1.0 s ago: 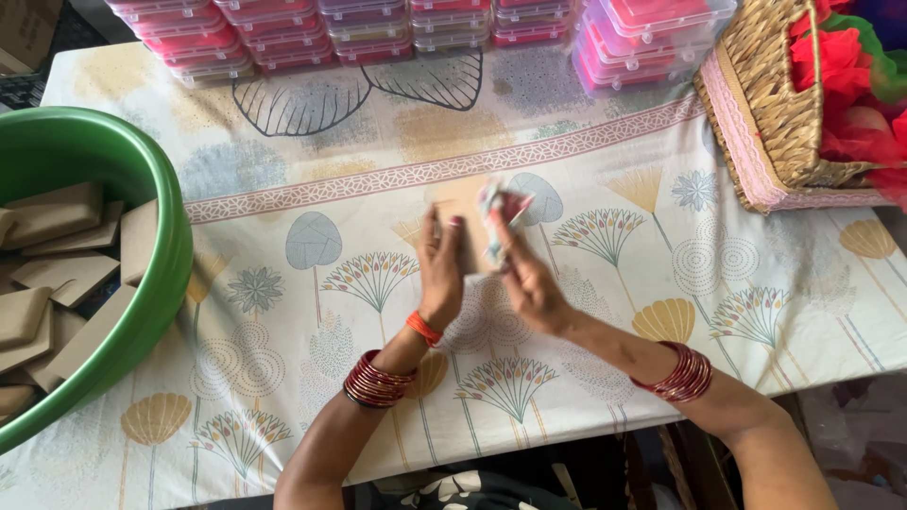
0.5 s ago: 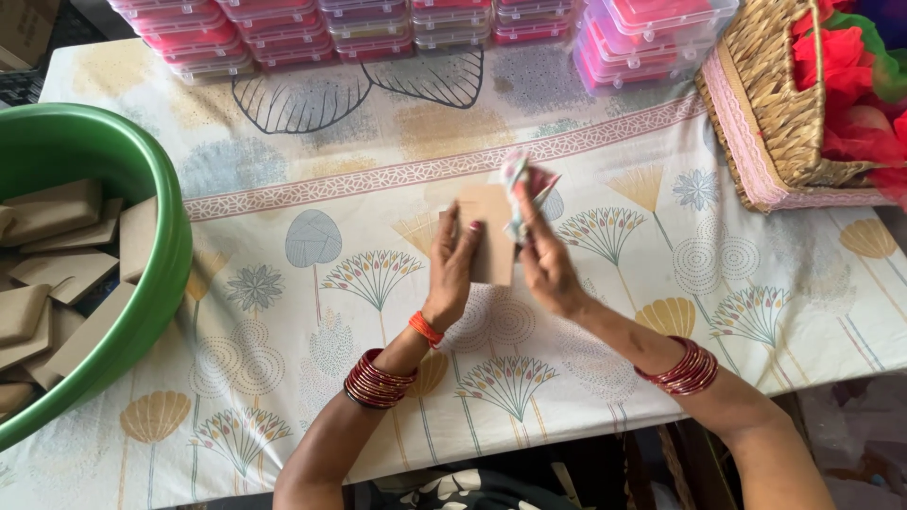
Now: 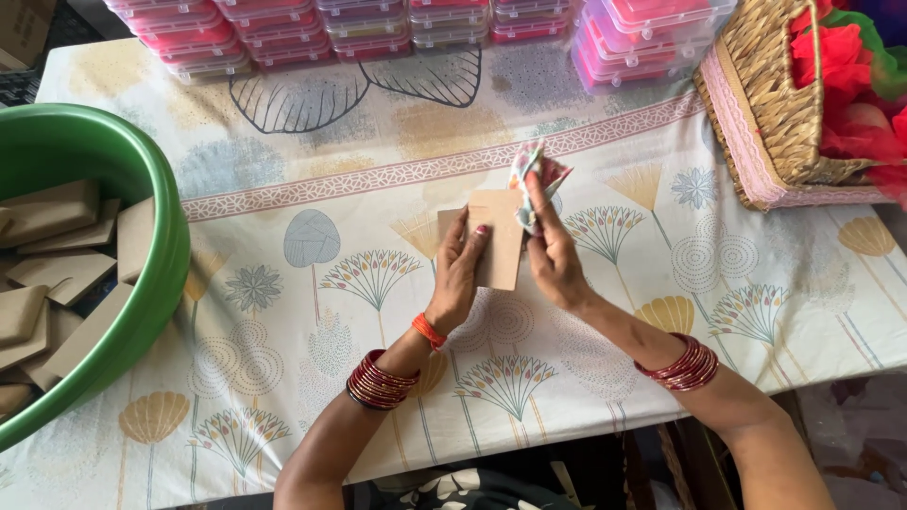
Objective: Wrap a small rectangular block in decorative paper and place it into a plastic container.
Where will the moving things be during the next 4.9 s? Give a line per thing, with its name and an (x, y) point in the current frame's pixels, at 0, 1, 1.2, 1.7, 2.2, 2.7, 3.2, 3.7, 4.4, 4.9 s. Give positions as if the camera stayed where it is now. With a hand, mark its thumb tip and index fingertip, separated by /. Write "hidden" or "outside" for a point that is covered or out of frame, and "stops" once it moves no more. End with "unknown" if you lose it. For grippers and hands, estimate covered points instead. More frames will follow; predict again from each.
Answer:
tan rectangular block: (495, 238) (488, 240) (476, 231) (489, 238) (497, 242) (494, 239) (493, 240) (494, 243) (481, 233) (482, 239)
crumpled pink and white cloth: (536, 181) (521, 202) (498, 225) (516, 199) (522, 193) (521, 189) (516, 187) (512, 189) (479, 220) (495, 206)
left hand: (476, 230)/(470, 204) (471, 240)/(493, 211) (466, 239)/(491, 209) (478, 242)/(506, 223) (479, 243)/(503, 226) (472, 241)/(500, 230) (469, 241)/(497, 232) (472, 241)/(497, 231) (454, 237)/(486, 216) (459, 234)/(492, 218)
right hand: (529, 239)/(528, 178) (507, 254)/(505, 205) (498, 269)/(503, 220) (508, 253)/(511, 209) (518, 254)/(510, 200) (514, 247)/(506, 198) (511, 240)/(504, 198) (505, 241)/(494, 210) (495, 263)/(472, 234) (505, 258)/(484, 221)

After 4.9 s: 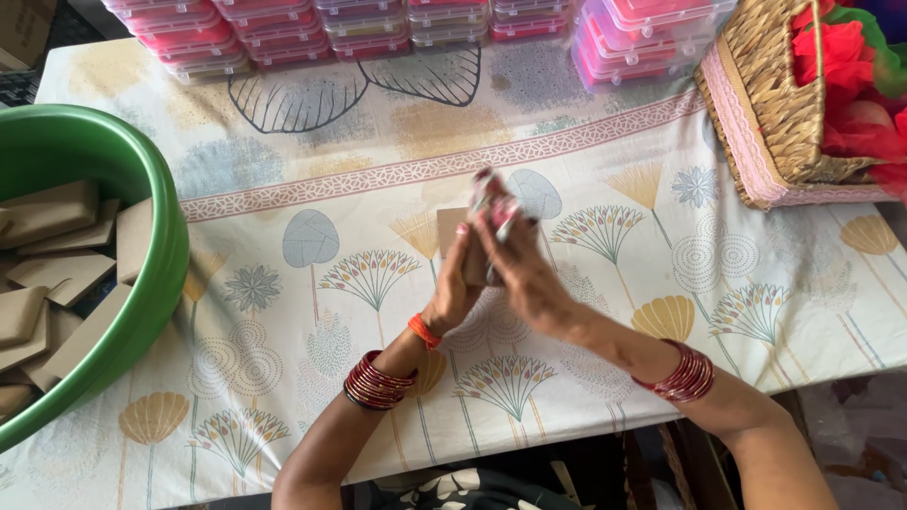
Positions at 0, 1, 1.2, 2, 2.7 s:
tan rectangular block: (482, 238) (493, 238) (467, 217) (480, 237) (470, 254)
crumpled pink and white cloth: (495, 205) (517, 179) (462, 235) (498, 202) (495, 208)
left hand: (459, 233)/(492, 217) (469, 235)/(499, 227) (436, 228)/(479, 215) (455, 229)/(488, 223) (441, 242)/(475, 238)
right hand: (505, 257)/(483, 220) (500, 250)/(504, 198) (490, 275)/(455, 248) (502, 246)/(476, 225) (518, 258)/(479, 220)

